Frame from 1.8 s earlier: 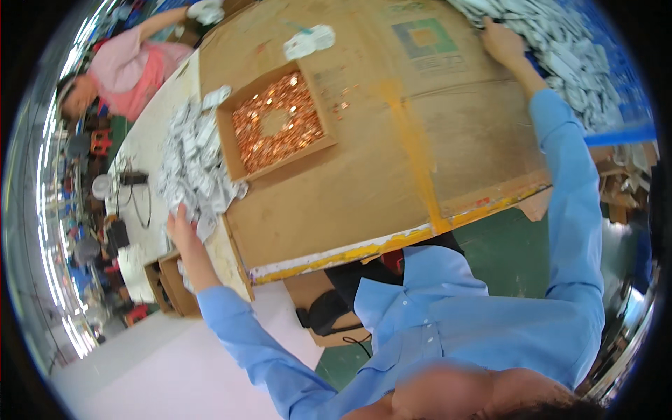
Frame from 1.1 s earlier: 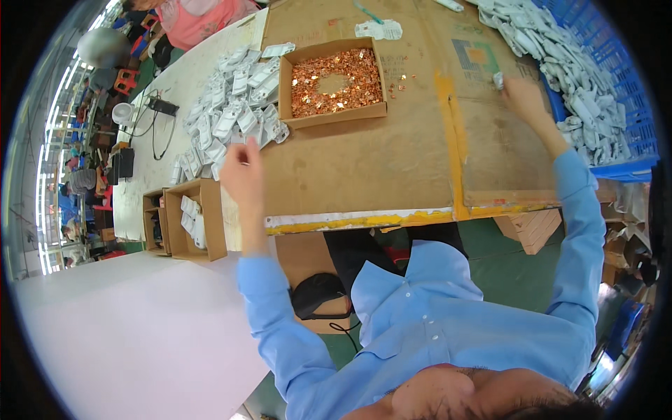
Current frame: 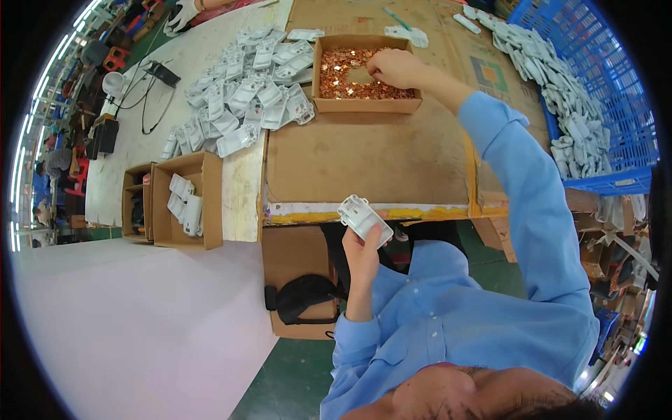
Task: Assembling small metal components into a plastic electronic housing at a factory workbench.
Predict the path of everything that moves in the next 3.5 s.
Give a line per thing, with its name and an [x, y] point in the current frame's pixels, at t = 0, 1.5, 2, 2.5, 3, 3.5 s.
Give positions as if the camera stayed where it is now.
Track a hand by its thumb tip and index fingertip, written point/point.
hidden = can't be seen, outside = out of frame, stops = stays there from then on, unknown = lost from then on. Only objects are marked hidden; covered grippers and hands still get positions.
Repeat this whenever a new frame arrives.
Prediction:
white plastic housing: [364, 220] [365, 218] [420, 221] [431, 236] [435, 242] [442, 246]
small copper contact: hidden [391, 73] [441, 205] [443, 226] [438, 225] hidden
left hand: [376, 225]/[371, 210] [375, 221]/[367, 204] [426, 233]/[420, 210] [436, 246]/[431, 219] [440, 251]/[436, 225] [444, 257]/[442, 227]
right hand: [376, 74]/[375, 73] [397, 79]/[399, 78] [448, 210]/[443, 204] [448, 233]/[448, 229] [444, 232]/[448, 224] [450, 235]/[456, 223]

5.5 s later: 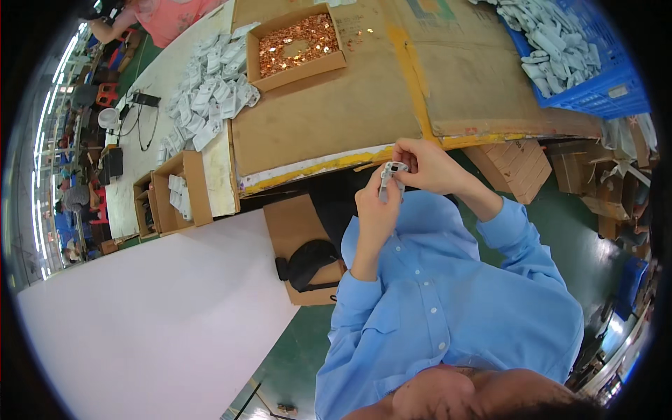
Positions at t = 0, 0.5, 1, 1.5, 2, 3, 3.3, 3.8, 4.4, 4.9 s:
white plastic housing: [392, 180] [372, 172] [237, 141] [195, 125] hidden hidden hidden hidden hidden hidden
white plastic housing: hidden hidden hidden hidden [392, 84] [332, 193] [334, 194] [335, 194] [327, 189] [350, 172]
small copper contact: hidden hidden hidden hidden hidden hidden hidden hidden [289, 47] [345, 146]
left hand: [392, 179]/[392, 165] [373, 174]/[369, 161] [232, 147]/[232, 145] [205, 123]/[190, 126] [359, 139]/[322, 114] [343, 189]/[329, 180] [345, 191]/[329, 182] [346, 189]/[330, 181] [340, 185]/[326, 175] [347, 175]/[363, 153]
right hand: [400, 176]/[402, 164] [377, 160]/[380, 147] [514, 59]/[510, 53] [529, 56]/[522, 50] [402, 73]/[398, 65] [312, 36]/[315, 30] [309, 39]/[316, 31] [307, 40]/[314, 33] [292, 46]/[303, 43] [351, 147]/[356, 148]

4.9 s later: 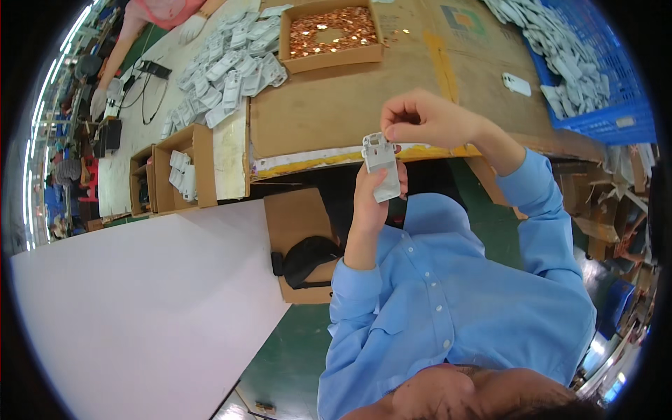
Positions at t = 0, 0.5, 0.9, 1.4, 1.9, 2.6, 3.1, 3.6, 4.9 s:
white plastic housing: [381, 166] [411, 188] [412, 196] [413, 189] [410, 186] [417, 181] [416, 177] [416, 178] [409, 162]
small copper contact: [384, 138] [414, 165] [415, 173] hidden hidden hidden hidden hidden hidden
left hand: [381, 167]/[394, 148] [388, 172]/[422, 171] [392, 178]/[420, 175] [413, 184]/[415, 165] [410, 177]/[414, 171] [417, 175]/[420, 172] [418, 174]/[418, 166] [416, 177]/[417, 169] [405, 173]/[401, 165]
right hand: [392, 139]/[395, 141] [422, 175]/[425, 170] [420, 179]/[425, 170] [418, 171]/[424, 158] [419, 173]/[422, 164] [421, 174]/[426, 163] [422, 173]/[425, 161] [421, 171]/[425, 161] [424, 150]/[430, 139]

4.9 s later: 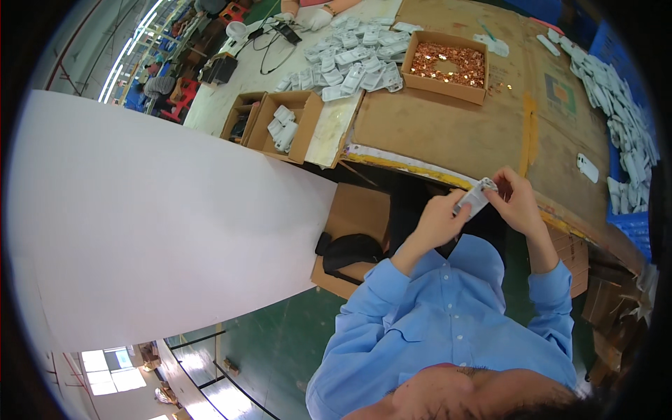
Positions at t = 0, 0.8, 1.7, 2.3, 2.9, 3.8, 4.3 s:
white plastic housing: [476, 197] [320, 73] hidden hidden hidden hidden hidden
white plastic housing: [588, 168] [584, 169] [478, 148] [431, 120] [427, 120] [431, 119] [417, 116]
small copper contact: hidden hidden hidden hidden hidden [490, 126] [503, 153]
left hand: [469, 205]/[468, 198] [330, 71]/[314, 67] [482, 164]/[478, 155] [430, 130]/[425, 121] [429, 131]/[418, 115] [430, 129]/[421, 112] [416, 125]/[403, 109]
right hand: [491, 193]/[499, 185] [575, 164]/[580, 154] [489, 127]/[483, 126] [470, 70]/[469, 66] [470, 62]/[470, 62] [492, 126]/[491, 125] [502, 154]/[502, 151]

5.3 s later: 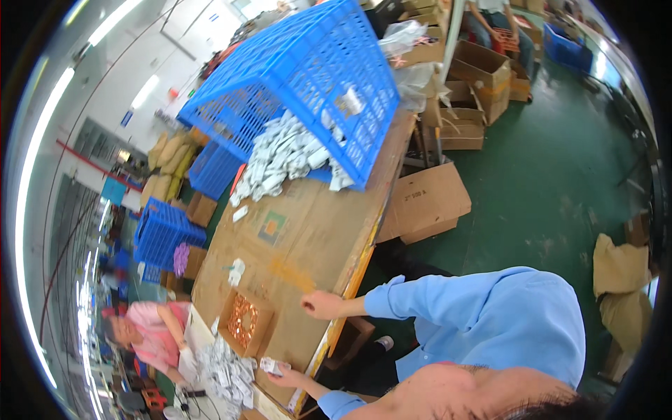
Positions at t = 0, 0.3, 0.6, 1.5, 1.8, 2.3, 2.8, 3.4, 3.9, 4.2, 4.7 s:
white plastic housing: [274, 366] [275, 365] [292, 369] [371, 337] [374, 349] [375, 347] [377, 350] [375, 349] [370, 353] [345, 357] [243, 377]
left hand: [278, 364]/[267, 367] [275, 363]/[266, 363] [288, 370]/[281, 362] [382, 334]/[368, 329] [382, 345]/[369, 340] [378, 347]/[371, 339] [371, 349]/[373, 343] [372, 349]/[372, 343] [371, 350]/[369, 344] [350, 362]/[349, 359] [244, 377]/[244, 381]
right hand: [307, 307]/[305, 304] [307, 306]/[304, 303] [306, 306]/[305, 304] [374, 331]/[372, 327] [374, 341]/[373, 339] [374, 340]/[369, 331] [372, 343]/[371, 337] [373, 344]/[371, 337] [367, 347]/[365, 339] [341, 348]/[338, 339] [323, 309]/[326, 305]

